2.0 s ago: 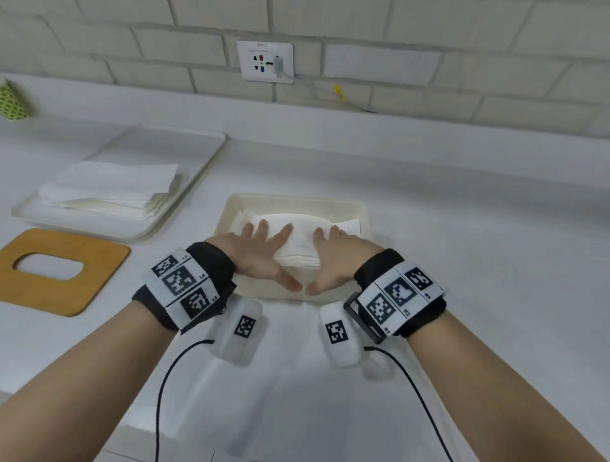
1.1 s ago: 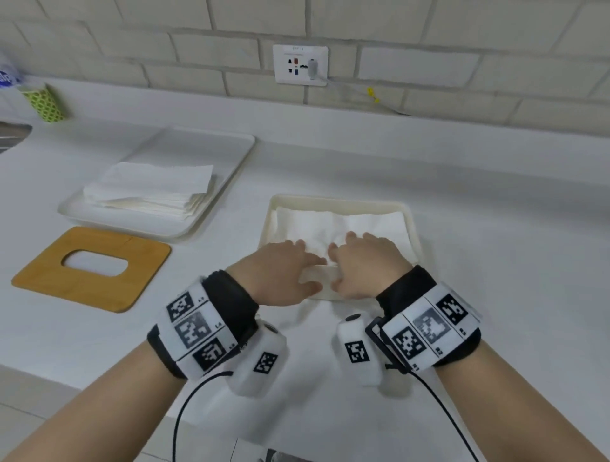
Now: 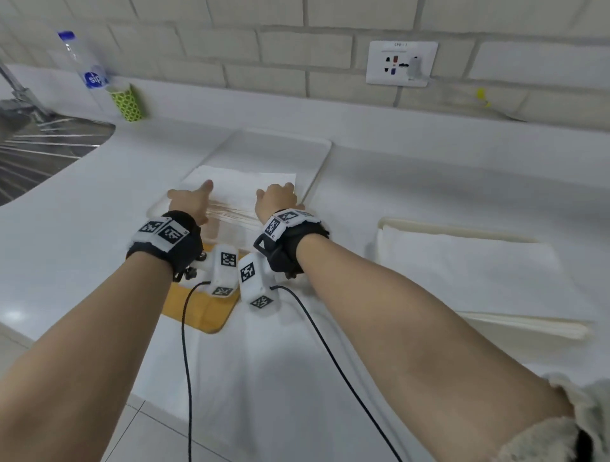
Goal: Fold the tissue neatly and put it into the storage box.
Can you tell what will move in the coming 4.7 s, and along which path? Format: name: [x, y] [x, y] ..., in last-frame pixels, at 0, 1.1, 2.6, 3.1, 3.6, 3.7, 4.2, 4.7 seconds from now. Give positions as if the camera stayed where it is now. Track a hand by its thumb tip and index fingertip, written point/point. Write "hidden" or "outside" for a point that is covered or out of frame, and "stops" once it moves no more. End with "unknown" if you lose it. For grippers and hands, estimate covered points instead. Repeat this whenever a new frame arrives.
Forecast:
bunch of white tissues: [238, 189] [228, 186] [231, 162] [227, 165] [263, 178] [286, 195] [383, 299] [401, 306]
left hand: [210, 183]/[183, 196] [188, 194]/[184, 176] [220, 163]/[223, 158] [206, 145]/[208, 138] [262, 174]/[267, 157] [277, 189]/[261, 158] [372, 309]/[348, 243] [390, 317]/[364, 262]
right hand: [261, 193]/[268, 200] [272, 195]/[263, 170] [262, 201]/[257, 154] [244, 154]/[253, 153] [289, 164]/[289, 138] [301, 184]/[307, 159] [409, 280]/[411, 269] [416, 310]/[430, 312]

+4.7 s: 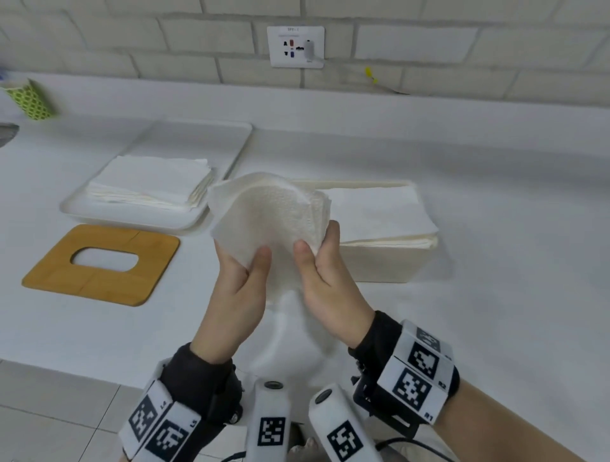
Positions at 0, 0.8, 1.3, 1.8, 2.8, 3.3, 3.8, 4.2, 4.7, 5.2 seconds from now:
bunch of white tissues: [274, 233] [215, 238] [211, 222] [206, 237] [270, 273] [355, 210] stops
left hand: [268, 245]/[252, 209] [207, 257]/[185, 209] [211, 239]/[190, 213] [190, 231]/[142, 186] [235, 246]/[232, 235] [301, 199]/[307, 186] [328, 220]/[322, 212] [332, 235]/[339, 210] [130, 143]/[141, 156] [123, 179]/[100, 190]
right hand: [289, 237]/[295, 234] [244, 238]/[245, 235] [239, 238]/[241, 225] [261, 252]/[250, 233] [328, 275]/[318, 269] [409, 189]/[422, 161] [374, 213]/[369, 214] [359, 229]/[372, 227] [174, 141]/[173, 149] [180, 186]/[180, 182]

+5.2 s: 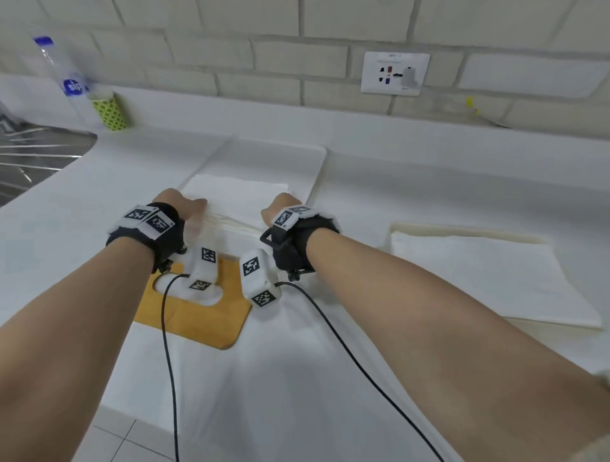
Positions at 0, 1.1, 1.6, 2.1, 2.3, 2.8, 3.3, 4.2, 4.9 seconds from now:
bunch of white tissues: [235, 197] [241, 196] [234, 192] [236, 193] [233, 192] [221, 171] [227, 179] [354, 269] [409, 288]
left hand: [205, 201]/[180, 210] [205, 194]/[194, 195] [202, 208]/[187, 206] [208, 208]/[188, 207] [205, 210]/[184, 207] [194, 174]/[192, 187] [196, 171]/[183, 152] [352, 284]/[329, 234] [398, 329]/[382, 287]
right hand: [266, 214]/[272, 212] [276, 207]/[280, 197] [277, 205]/[275, 194] [268, 195]/[275, 193] [273, 206]/[271, 190] [257, 202]/[260, 181] [268, 182]/[272, 153] [380, 252]/[386, 224] [427, 296]/[440, 279]

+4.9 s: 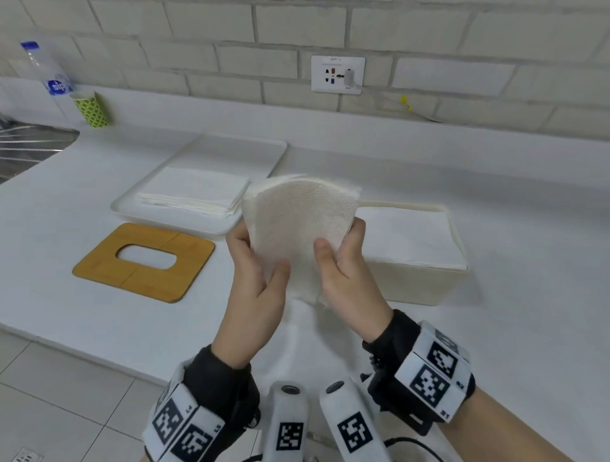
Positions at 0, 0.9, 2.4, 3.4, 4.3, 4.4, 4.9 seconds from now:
bunch of white tissues: [300, 233] [289, 241] [342, 296] [395, 232] [402, 231] stops
left hand: [285, 261]/[268, 226] [282, 243]/[277, 221] [317, 303]/[314, 277] [337, 231]/[333, 214] [382, 257]/[374, 224] [378, 259]/[375, 219] [378, 269]/[386, 245]
right hand: [314, 239]/[322, 225] [312, 276]/[325, 248] [405, 302]/[389, 301] [435, 230]/[422, 219] [398, 265]/[387, 224] [400, 265]/[386, 226] [402, 271]/[389, 260]

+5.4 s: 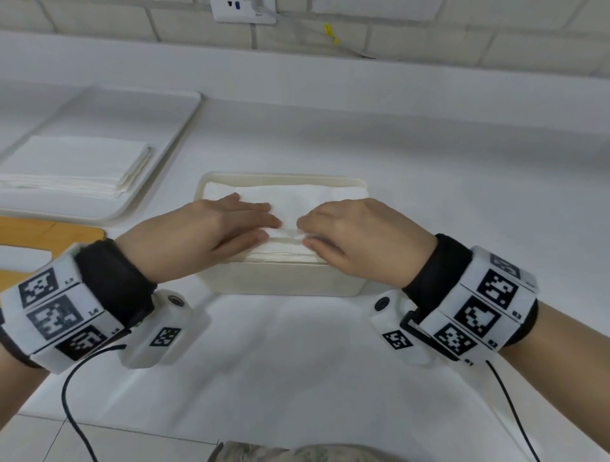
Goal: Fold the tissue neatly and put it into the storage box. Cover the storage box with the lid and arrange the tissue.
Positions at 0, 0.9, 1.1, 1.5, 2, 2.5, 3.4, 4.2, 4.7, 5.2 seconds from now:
wooden lid with oval slot: [21, 255] [21, 255] [21, 255] [21, 255] [21, 255] [21, 255] [21, 255] outside [35, 280] [232, 169]
left hand: [268, 239]/[285, 224] [258, 235]/[264, 223] [260, 232]/[265, 220] [254, 229]/[260, 229] [255, 232]/[255, 220] [238, 207]/[241, 197] [249, 286]/[263, 213] [112, 260]/[45, 261] [95, 249]/[81, 272] [272, 138]/[272, 155]
right hand: [304, 230]/[306, 229] [310, 222]/[312, 227] [310, 221]/[314, 228] [307, 223]/[311, 231] [311, 216]/[313, 222] [338, 206]/[335, 205] [287, 268]/[306, 245] [275, 278]/[243, 214] [276, 278]/[244, 213] [280, 268]/[284, 212]

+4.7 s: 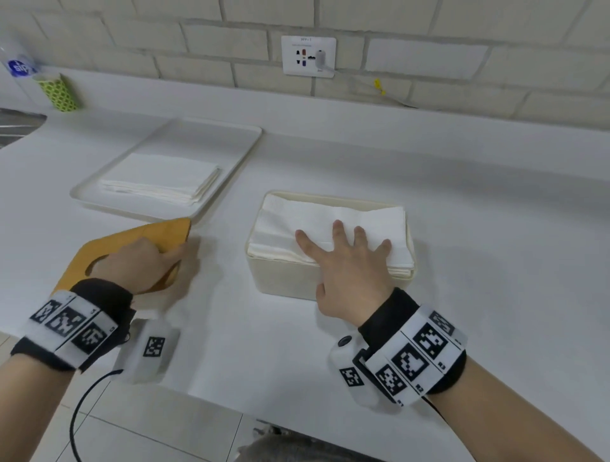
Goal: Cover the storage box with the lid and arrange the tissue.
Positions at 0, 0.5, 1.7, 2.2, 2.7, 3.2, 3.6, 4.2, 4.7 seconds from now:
bunch of white tissues: [329, 231] [329, 231] [329, 231] [329, 231] [329, 231] [329, 231] [329, 231] [301, 228] [330, 226]
wooden lid with oval slot: [129, 262] [307, 185] [340, 220] [343, 223] [334, 226] [334, 231] stops
left hand: [174, 243]/[159, 262] [336, 165]/[332, 178] [394, 279]/[381, 228] [356, 280]/[363, 198] [295, 268]/[303, 191] [293, 276]/[303, 186] [287, 280]/[299, 187] [285, 276]/[300, 187] [287, 275]/[298, 186]
right hand: [319, 284]/[299, 225] [326, 274]/[332, 227] [395, 283]/[394, 206] [386, 282]/[378, 199] [386, 287]/[376, 202] [392, 283]/[372, 210] [311, 223]/[311, 225] [309, 224]/[306, 229] [335, 207]/[336, 212]

